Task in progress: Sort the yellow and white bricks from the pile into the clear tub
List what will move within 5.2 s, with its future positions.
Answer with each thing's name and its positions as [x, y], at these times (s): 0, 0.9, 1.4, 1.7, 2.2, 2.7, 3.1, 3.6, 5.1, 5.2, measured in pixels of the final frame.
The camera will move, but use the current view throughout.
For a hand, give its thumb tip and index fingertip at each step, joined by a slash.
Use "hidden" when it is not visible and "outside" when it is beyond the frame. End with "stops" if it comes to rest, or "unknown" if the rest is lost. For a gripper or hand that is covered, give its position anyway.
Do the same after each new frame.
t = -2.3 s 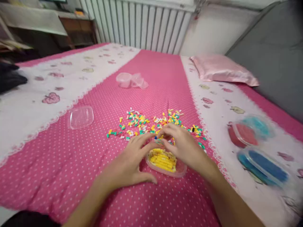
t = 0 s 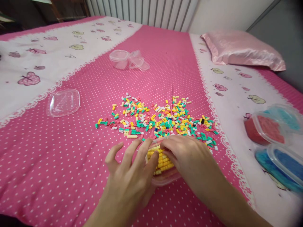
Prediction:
small pale yellow brick: hidden hidden hidden hidden hidden [180, 126] [178, 122] [167, 143] [170, 145] hidden
left hand: [154, 165]/[158, 154] [155, 167]/[156, 149] [149, 166]/[154, 144] [150, 168]/[154, 144] [152, 169]/[156, 146] [153, 170]/[156, 146] [152, 169]/[157, 146] [152, 168]/[157, 145] [158, 174]/[158, 146] [169, 195]/[158, 148]
right hand: [165, 147]/[162, 153] [174, 141]/[168, 143] [181, 127]/[177, 126] [185, 126]/[182, 126] [186, 126]/[182, 129] [181, 126]/[181, 129] [182, 124]/[178, 124] [174, 143]/[174, 148] [175, 143]/[172, 145] [167, 146]/[165, 150]

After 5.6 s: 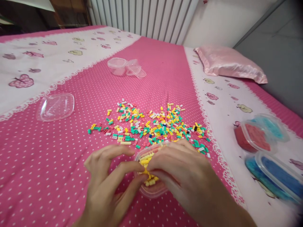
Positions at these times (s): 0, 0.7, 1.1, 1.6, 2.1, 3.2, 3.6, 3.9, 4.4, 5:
left hand: [135, 166]/[142, 167] [135, 166]/[141, 168] [136, 168]/[141, 169] [137, 168]/[141, 170] [136, 168]/[141, 170] [137, 169]/[141, 172] [137, 169]/[141, 172] [136, 169]/[141, 172] [137, 170]/[141, 172] [140, 170]/[141, 168]
right hand: [153, 164]/[153, 172] [167, 147]/[166, 156] [169, 145]/[168, 153] [168, 149]/[161, 152] [174, 145]/[165, 146] [168, 155]/[164, 161] [170, 155]/[164, 160] [173, 153]/[164, 159] [167, 151]/[161, 157] [149, 170]/[146, 174]

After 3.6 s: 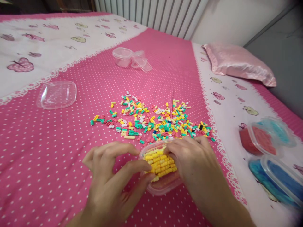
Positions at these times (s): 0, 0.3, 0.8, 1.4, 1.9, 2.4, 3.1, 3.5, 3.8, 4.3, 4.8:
left hand: [142, 164]/[146, 167] [140, 164]/[146, 167] [142, 165]/[146, 167] [145, 165]/[146, 164] [147, 174]/[154, 166] [146, 171]/[156, 165] stops
right hand: [174, 152]/[168, 157] [178, 150]/[168, 156] [173, 147]/[167, 153] [155, 166]/[151, 170] [176, 149]/[171, 155] [171, 147]/[169, 154] [173, 145]/[168, 153] [174, 144]/[168, 153] [167, 146]/[164, 153] [168, 147]/[164, 153] [166, 149]/[164, 153]

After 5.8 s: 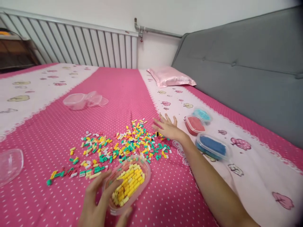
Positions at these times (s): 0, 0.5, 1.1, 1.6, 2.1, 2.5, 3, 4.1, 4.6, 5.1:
clear tub of yellow bricks: hidden hidden [128, 187] [130, 190] [133, 190] [135, 195] [137, 197] [133, 198] [131, 196] [128, 194]
small cream brick: hidden hidden [164, 145] [137, 155] [136, 161] [137, 172] [136, 174] hidden hidden hidden
right hand: [154, 127]/[153, 120] [169, 160]/[163, 154] [168, 144]/[164, 148] [141, 157]/[134, 158] [140, 157]/[134, 162] [143, 165]/[138, 171] [143, 166]/[139, 172] [137, 164]/[134, 170] [139, 138]/[140, 117] [139, 151]/[137, 149]

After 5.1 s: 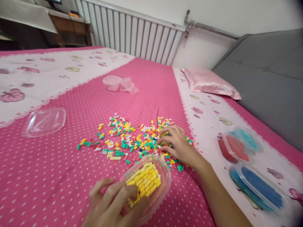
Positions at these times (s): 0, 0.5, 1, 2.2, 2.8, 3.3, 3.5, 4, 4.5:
clear tub of yellow bricks: [146, 187] [148, 192] [151, 192] [149, 193] [146, 191] [152, 187] [151, 188] [152, 191] [154, 190]
long yellow brick: hidden [158, 153] [134, 185] [135, 191] hidden hidden hidden hidden hidden
left hand: [135, 200]/[148, 198] outside/[134, 196] [119, 189]/[131, 185] [115, 183]/[126, 179] outside/[133, 183] [148, 224]/[143, 188] [151, 225]/[143, 185] outside/[141, 175] outside/[142, 175]
right hand: [161, 146]/[160, 144] [159, 151]/[160, 153] [147, 174]/[142, 184] [136, 185]/[140, 197] [174, 137]/[170, 136] [167, 144]/[162, 141] [169, 141]/[164, 142] [147, 180]/[146, 190] [146, 181]/[143, 189]

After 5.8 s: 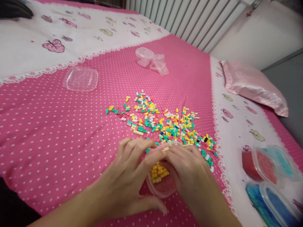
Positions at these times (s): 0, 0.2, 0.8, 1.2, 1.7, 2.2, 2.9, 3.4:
clear tub of yellow bricks: [167, 170] [167, 170] [167, 171] [166, 170] [166, 163] [162, 161] stops
left hand: [171, 215]/[165, 153] [171, 214]/[165, 153] [170, 214]/[164, 153] [170, 214]/[164, 153] [152, 177]/[164, 149] [148, 172]/[163, 146] [149, 172]/[167, 148] [151, 175]/[169, 150]
right hand: [164, 159]/[160, 165] [160, 157]/[155, 162] [155, 161]/[155, 163] [158, 160]/[159, 167] [208, 132]/[201, 129] [186, 135]/[184, 135] [172, 154]/[165, 159] [167, 152]/[164, 159]

